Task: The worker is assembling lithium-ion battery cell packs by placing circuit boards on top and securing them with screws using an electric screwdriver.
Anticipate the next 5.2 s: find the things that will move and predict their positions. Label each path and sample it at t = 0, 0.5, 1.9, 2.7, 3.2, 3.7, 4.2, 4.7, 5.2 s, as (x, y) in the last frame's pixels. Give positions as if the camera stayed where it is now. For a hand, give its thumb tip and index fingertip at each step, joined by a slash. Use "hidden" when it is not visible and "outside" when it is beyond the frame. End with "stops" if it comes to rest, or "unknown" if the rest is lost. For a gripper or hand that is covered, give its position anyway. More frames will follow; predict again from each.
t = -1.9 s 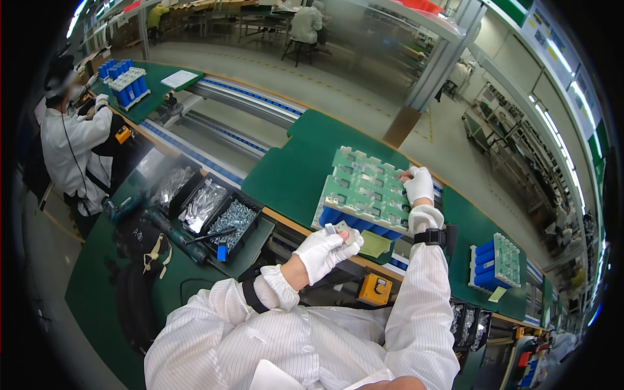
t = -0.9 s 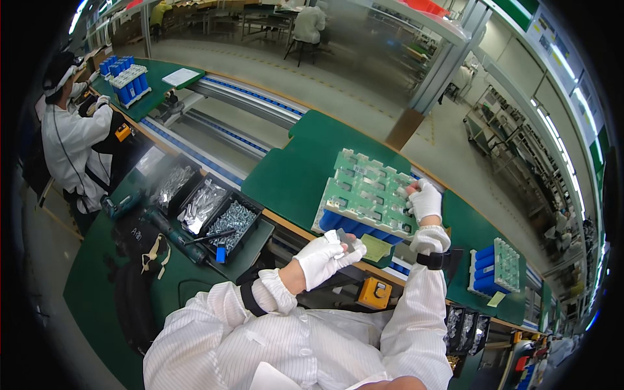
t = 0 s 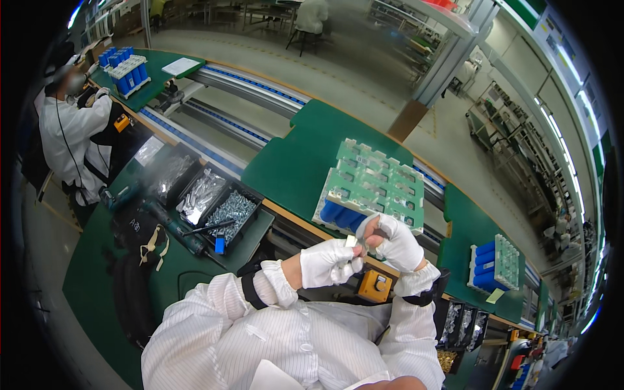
bunch of silver metal tabs: (351, 242) (351, 239) (357, 251) (404, 216) hidden hidden hidden hidden hidden
left hand: (356, 245)/(360, 254) (353, 243)/(363, 237) (354, 242)/(352, 251) (348, 240)/(351, 252) (316, 230)/(318, 240) (259, 208)/(262, 212) (180, 153)/(177, 144) (229, 163)/(231, 144) (277, 183)/(294, 166)
right hand: (365, 240)/(369, 232) (408, 197)/(411, 195) (362, 254)/(365, 248) (403, 217)/(407, 209) (409, 232)/(415, 221) (379, 294)/(382, 287) (363, 297)/(370, 289) outside outside

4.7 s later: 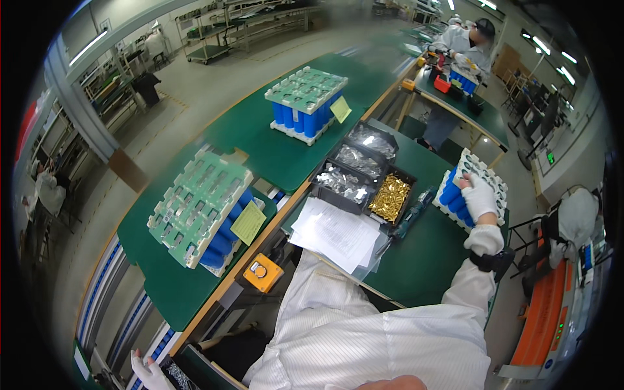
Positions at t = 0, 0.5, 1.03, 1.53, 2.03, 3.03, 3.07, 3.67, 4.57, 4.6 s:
blue cell battery pack with white holders: (468, 198) (462, 190) (458, 193) (472, 199) (475, 234) (453, 273) (451, 277) (444, 261) stops
green slotted circuit board: hidden hidden hidden (484, 305) (484, 305) (484, 305) (484, 305) (484, 305) (527, 266) (528, 260)
left hand: (149, 359)/(135, 351) (163, 330)/(148, 312) (217, 321)/(205, 305) (224, 323)/(215, 305) (268, 316)/(265, 299) (393, 287)/(389, 273) (391, 288)/(387, 274) (391, 302)/(384, 287) (416, 256)/(415, 252) (420, 256)/(418, 249)
right hand: (462, 182)/(466, 176) (476, 149)/(480, 155) (469, 154)/(471, 164) (476, 163)/(480, 171) (451, 227)/(460, 222) (437, 279)/(444, 281) (431, 287)/(439, 289) (458, 281)/(465, 275) (546, 284)/(547, 278) (544, 284)/(545, 276)

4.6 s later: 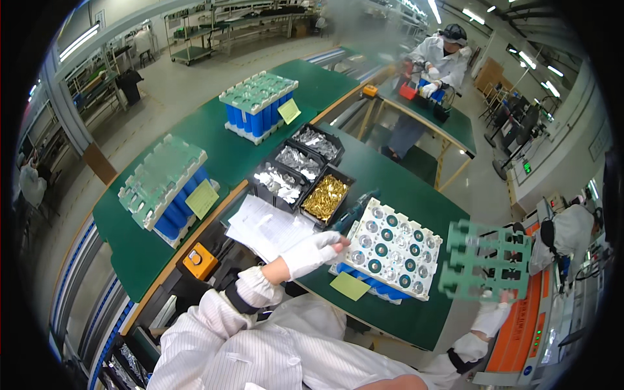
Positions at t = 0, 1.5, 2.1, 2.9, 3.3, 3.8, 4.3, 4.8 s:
green slotted circuit board: (486, 261) (385, 251) stops
small silver metal tabs: hidden hidden hidden (353, 192) (345, 205) (363, 211) (377, 217) hidden
left hand: (342, 247)/(347, 242) (300, 172)/(302, 164) (307, 168)/(304, 168) (352, 194)/(351, 191) (340, 204)/(346, 200) (355, 215)/(357, 214) (343, 208)/(344, 205) (302, 169)/(301, 165)
right hand: (505, 288)/(508, 280) (329, 193)/(336, 191) (331, 192)/(338, 193) (358, 190)/(358, 186) (381, 206)/(384, 203) (370, 207)/(372, 204) (376, 222)/(377, 219) (361, 209)/(363, 205)

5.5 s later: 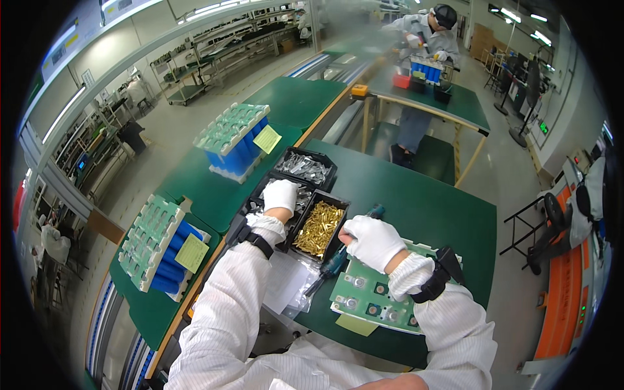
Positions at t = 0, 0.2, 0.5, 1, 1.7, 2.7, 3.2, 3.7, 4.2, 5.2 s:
small silver metal strips: hidden hidden (288, 185) (332, 224) (336, 252) (338, 274) (347, 296) hidden hidden hidden
left hand: (290, 192)/(291, 193) (284, 189)/(285, 189) (289, 182)/(291, 183) (324, 218)/(326, 219) (327, 251)/(331, 253) (335, 274)/(337, 275) (315, 249)/(314, 237) (324, 227)/(325, 223) (338, 231)/(345, 237) (332, 244)/(337, 244)
right hand: (343, 237)/(348, 235) (342, 237)/(347, 234) (342, 232)/(346, 230) (343, 232)/(339, 224) (342, 251)/(339, 247) (345, 278)/(347, 273) (344, 292)/(350, 286) (343, 252)/(348, 244) (344, 239)/(343, 231) (366, 230)/(375, 230)

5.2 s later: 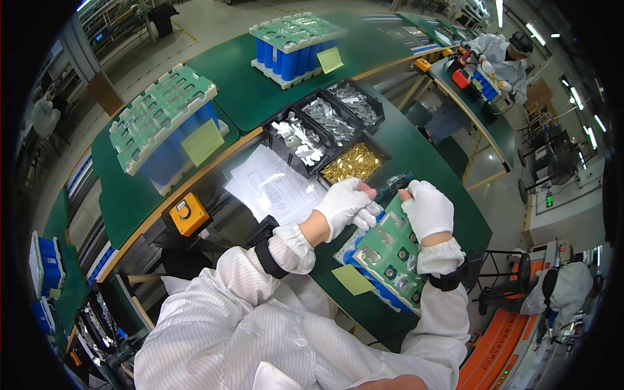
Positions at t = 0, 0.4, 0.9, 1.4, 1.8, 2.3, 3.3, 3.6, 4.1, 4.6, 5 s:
left hand: (372, 190)/(373, 193) (390, 198)/(396, 187) (377, 189)/(380, 185) (364, 183)/(372, 185) (351, 178)/(353, 173) (346, 178)/(349, 174) (351, 180)/(351, 175) stops
right hand: (405, 193)/(412, 197) (390, 209)/(392, 203) (401, 213)/(403, 210) (401, 215)/(406, 213) (397, 211)/(404, 212) (389, 209)/(401, 214) (401, 222)/(402, 214) (401, 222)/(405, 217) (404, 223)/(405, 217) (403, 215)/(404, 209) (400, 215)/(400, 213)

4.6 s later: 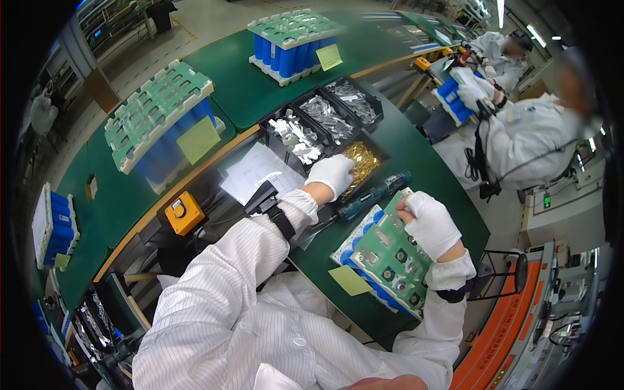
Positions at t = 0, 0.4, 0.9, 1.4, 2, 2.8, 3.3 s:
handful of brass screws: hidden hidden (360, 167) (380, 211) (375, 225) (368, 222) (364, 236)
left hand: (351, 177)/(349, 173) (350, 177)/(348, 173) (360, 172)/(357, 169) (383, 215)/(383, 214) (375, 217)/(371, 225) (371, 215)/(364, 226) (369, 231)/(362, 237)
right hand: (402, 215)/(402, 210) (399, 216)/(399, 214) (393, 209)/(403, 210) (388, 215)/(392, 206) (386, 226)/(387, 218) (382, 231)/(387, 225) (370, 245)/(371, 236)

